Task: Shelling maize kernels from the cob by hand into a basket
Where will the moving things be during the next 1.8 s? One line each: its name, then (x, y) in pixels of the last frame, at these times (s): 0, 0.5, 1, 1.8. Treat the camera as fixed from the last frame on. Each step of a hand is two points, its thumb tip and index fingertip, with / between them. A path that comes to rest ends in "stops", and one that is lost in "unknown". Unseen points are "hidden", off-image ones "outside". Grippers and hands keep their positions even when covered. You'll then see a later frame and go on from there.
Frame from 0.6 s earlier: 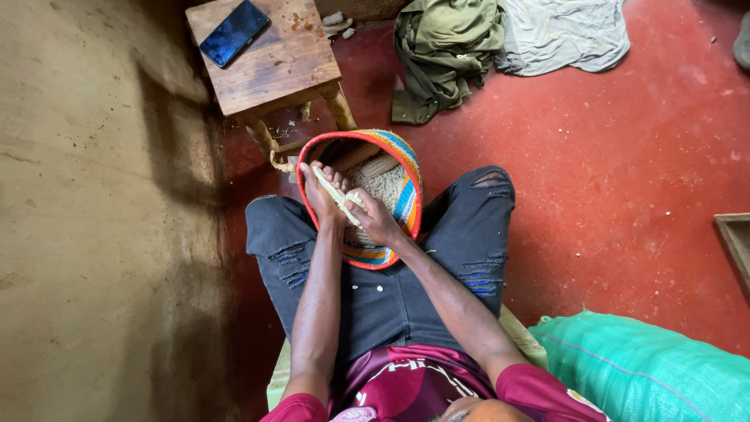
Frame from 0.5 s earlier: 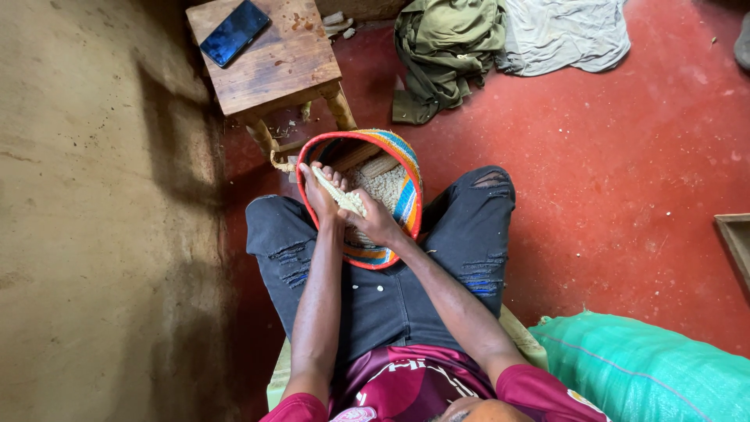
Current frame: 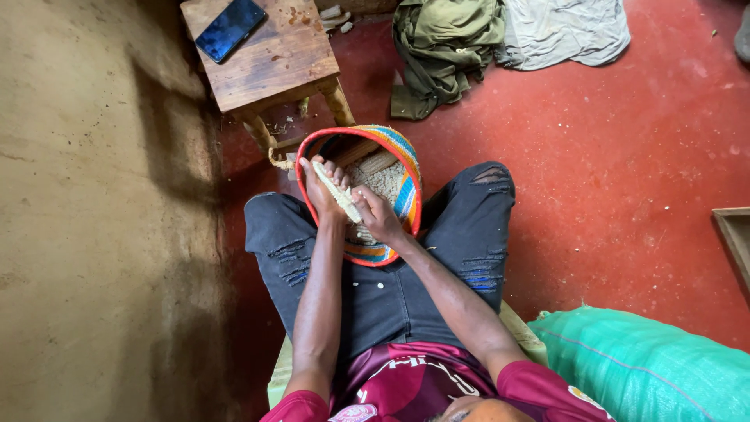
partly shelled white maize cob: (336, 192) (348, 194) (353, 195) (360, 204)
left hand: (300, 161)/(322, 159) (318, 155)/(337, 161) (336, 155)/(348, 166) (335, 161)/(355, 178)

